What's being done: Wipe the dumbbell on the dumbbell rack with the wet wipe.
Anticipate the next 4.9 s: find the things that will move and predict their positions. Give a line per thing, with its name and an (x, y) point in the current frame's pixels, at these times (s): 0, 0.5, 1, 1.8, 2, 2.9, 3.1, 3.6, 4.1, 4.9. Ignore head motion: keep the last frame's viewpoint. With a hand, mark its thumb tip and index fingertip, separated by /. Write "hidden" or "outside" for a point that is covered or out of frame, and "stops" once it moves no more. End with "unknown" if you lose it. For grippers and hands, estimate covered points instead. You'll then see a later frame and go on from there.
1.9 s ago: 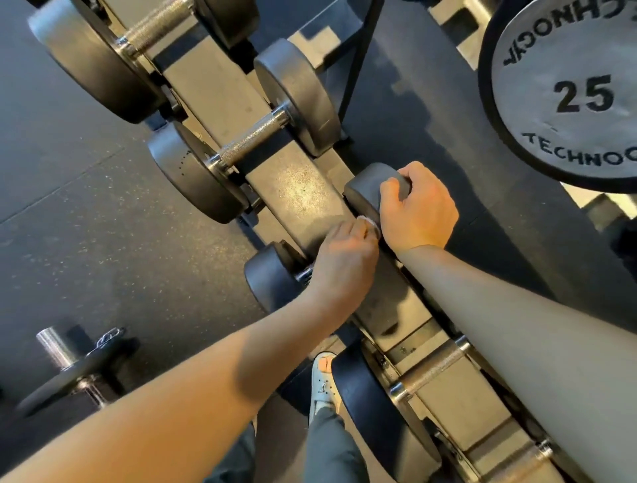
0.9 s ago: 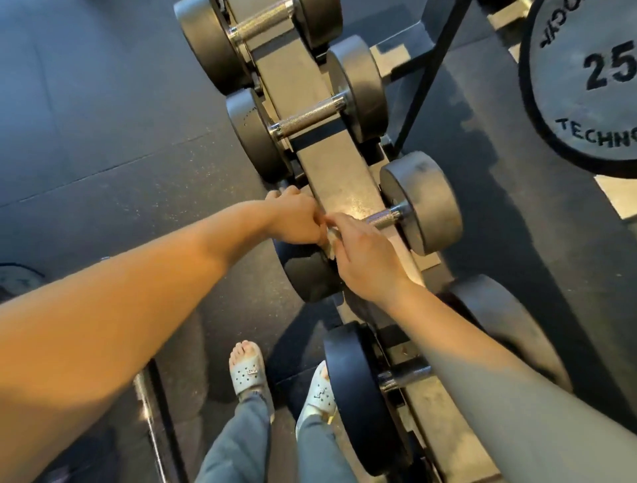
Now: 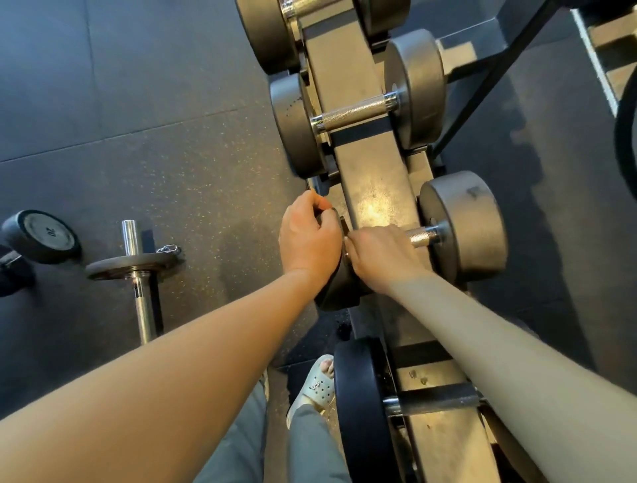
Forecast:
crumpled white wet wipe: (347, 242) (359, 268) (384, 262) (428, 251) (431, 249) (362, 255) (356, 234) (340, 160) (315, 117) (314, 108)
left hand: (325, 209)/(333, 212) (327, 208)/(333, 211) (327, 210)/(333, 212) (332, 210)/(336, 212) (333, 211)/(336, 211) (332, 214)/(335, 212) (319, 196)/(324, 197) (279, 61)/(284, 57) (290, 57)/(307, 73) (294, 55)/(306, 75)
right hand: (350, 244)/(354, 254) (346, 240)/(357, 258) (362, 268)/(357, 272) (424, 253)/(420, 248) (432, 240)/(411, 244) (365, 247)/(349, 264) (360, 228)/(344, 243) (337, 159)/(344, 162) (320, 125)/(315, 127) (317, 115)/(316, 124)

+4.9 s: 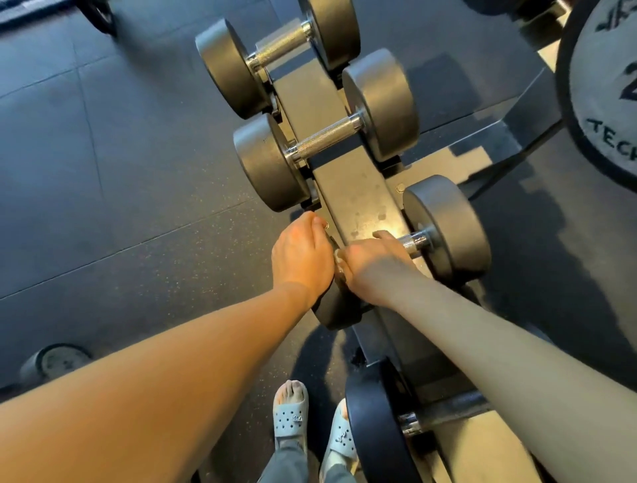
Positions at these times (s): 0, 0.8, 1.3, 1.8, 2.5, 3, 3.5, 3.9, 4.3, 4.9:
crumpled white wet wipe: (339, 258) (346, 266) (351, 271) (387, 271) (416, 242) (411, 234) (411, 277) (390, 238) (399, 230) (410, 220)
left hand: (313, 217)/(326, 228) (314, 217)/(326, 231) (315, 216)/(326, 230) (311, 217)/(325, 225) (312, 217)/(325, 221) (311, 218)/(323, 222) (368, 226)/(372, 219) (392, 234)/(393, 230) (416, 234)/(416, 249) (408, 232)/(417, 235)
right hand: (344, 267)/(344, 273) (362, 258)/(363, 245) (355, 279)/(350, 272) (393, 263)/(392, 266) (413, 254)/(415, 250) (417, 242)/(406, 239) (415, 276)/(409, 285) (483, 194)/(464, 181) (424, 190)/(412, 183) (428, 183)/(416, 185)

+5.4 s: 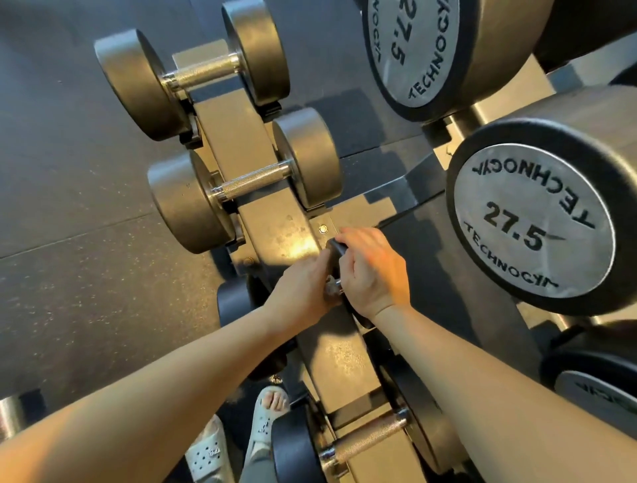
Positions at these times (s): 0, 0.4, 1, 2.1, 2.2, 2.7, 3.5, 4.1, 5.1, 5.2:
crumpled white wet wipe: (331, 285) (320, 272) (329, 280) (284, 312) (282, 309) (292, 343) (315, 316) (331, 297) (273, 315) (274, 312)
left hand: (342, 297)/(338, 266) (322, 283)/(318, 286) (328, 276)/(329, 280) (281, 310)/(267, 311) (280, 320)/(270, 312) (290, 337)/(282, 333) (322, 297)/(320, 292) (330, 296)/(328, 289) (286, 292)/(279, 297) (301, 274)/(302, 274)

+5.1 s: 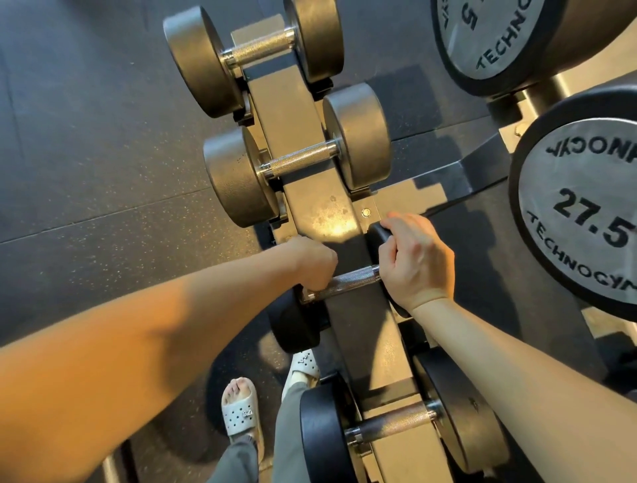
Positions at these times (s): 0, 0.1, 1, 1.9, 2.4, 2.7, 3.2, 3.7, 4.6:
crumpled white wet wipe: (310, 293) (311, 290) (326, 259) (280, 182) (264, 152) (264, 151) (263, 149) (267, 150) (313, 154)
left hand: (324, 272)/(316, 276) (340, 255)/(341, 256) (329, 258)/(311, 264) (229, 120)/(237, 125) (225, 121)/(242, 126) (226, 126)/(239, 127) (227, 123)/(241, 127) (225, 119)/(241, 129) (221, 123)/(238, 132)
right hand: (392, 236)/(384, 226) (392, 237)/(384, 226) (367, 250)/(363, 236) (280, 189)/(279, 180) (269, 165)/(259, 156) (271, 159)/(271, 163) (269, 163)/(259, 164) (276, 147)/(276, 160) (301, 156)/(300, 161)

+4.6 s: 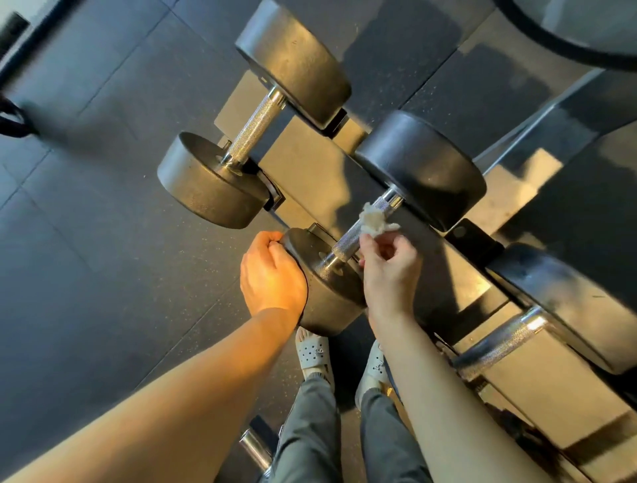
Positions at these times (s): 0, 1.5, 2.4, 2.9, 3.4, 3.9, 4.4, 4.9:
crumpled white wet wipe: (375, 220) hidden (367, 232) (352, 232) (351, 217) (379, 192) (377, 189) hidden
left hand: (265, 245)/(284, 239) (266, 245)/(285, 237) (267, 247)/(285, 237) (268, 242)/(286, 237) (311, 195)/(326, 199) (376, 186)/(385, 191) (377, 181)/(382, 184) (383, 185)/(392, 192)
right hand: (364, 231)/(365, 235) (385, 214)/(379, 208) (362, 232)/(364, 240) (351, 230)/(351, 241) (351, 215)/(354, 223) (399, 97)/(399, 90) (389, 114)/(390, 108) (388, 118)/(391, 111)

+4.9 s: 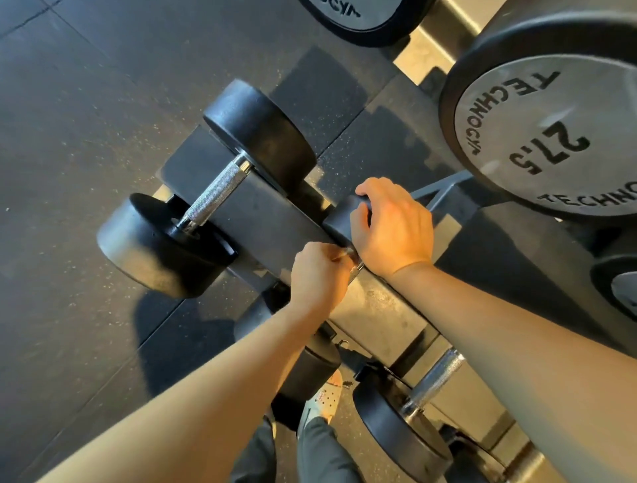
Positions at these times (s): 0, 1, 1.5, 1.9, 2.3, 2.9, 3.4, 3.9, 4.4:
crumpled white wet wipe: hidden hidden (312, 307) (317, 306) (348, 254) (352, 270) (355, 286) (337, 304) (291, 312)
left hand: (350, 252)/(359, 258) (338, 262)/(337, 268) (314, 298)/(304, 298) (315, 286)/(306, 294) (343, 251)/(352, 253) (306, 297)/(297, 301) (350, 288)/(364, 294) (271, 301)/(274, 290) (262, 306)/(264, 289)
right hand: (360, 202)/(359, 194) (363, 203)/(359, 194) (363, 203)/(358, 195) (367, 203)/(361, 196) (366, 202)/(361, 192) (368, 199)/(362, 191) (362, 283)/(353, 293) (335, 306)/(324, 323) (297, 321)/(292, 315)

